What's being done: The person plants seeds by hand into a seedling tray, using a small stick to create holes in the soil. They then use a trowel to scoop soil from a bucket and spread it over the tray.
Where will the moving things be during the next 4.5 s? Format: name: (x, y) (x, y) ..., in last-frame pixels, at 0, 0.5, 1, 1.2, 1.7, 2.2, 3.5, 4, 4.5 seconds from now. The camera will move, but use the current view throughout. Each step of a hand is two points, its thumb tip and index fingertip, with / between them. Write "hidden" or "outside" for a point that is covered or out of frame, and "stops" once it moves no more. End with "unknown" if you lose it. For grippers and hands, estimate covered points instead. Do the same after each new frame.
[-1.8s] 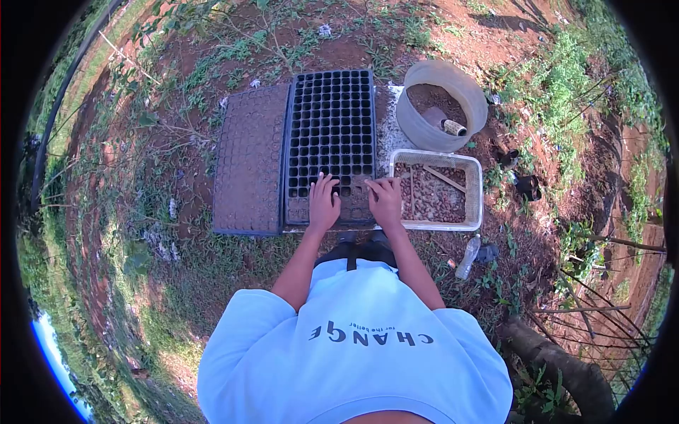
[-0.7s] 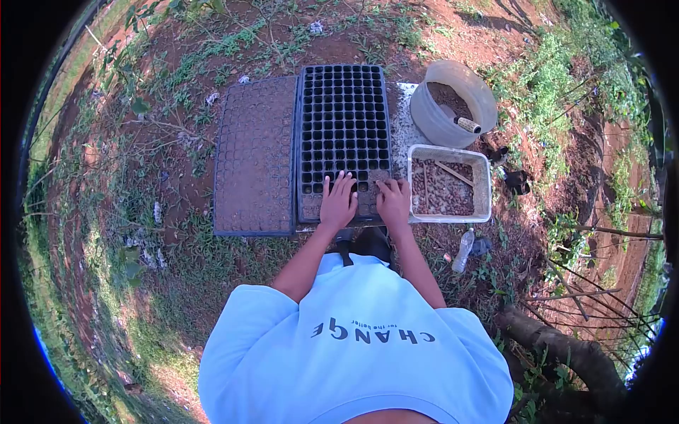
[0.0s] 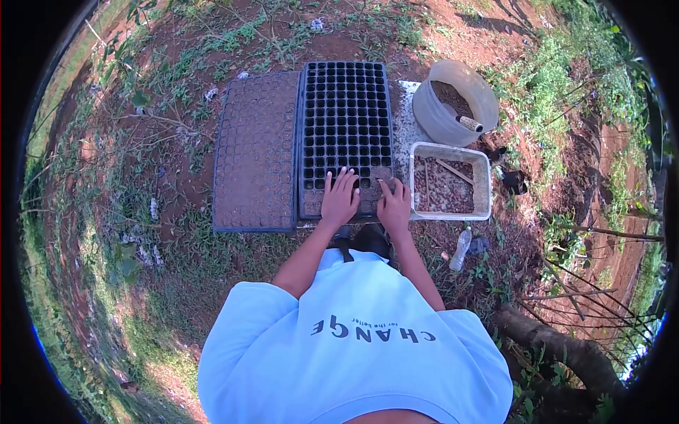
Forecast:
thin wooden stick: (426, 180) (426, 180) (426, 180) (426, 180) (426, 180) (426, 180) (426, 179) (425, 177) (382, 182)
right hand: (384, 198)/(383, 182) (382, 199)/(379, 182) (384, 199)/(379, 180) (383, 198)/(380, 180) (386, 199)/(380, 181) (386, 198)/(382, 180) (425, 193)/(429, 189) (419, 186)/(421, 177) (393, 191)/(391, 182)

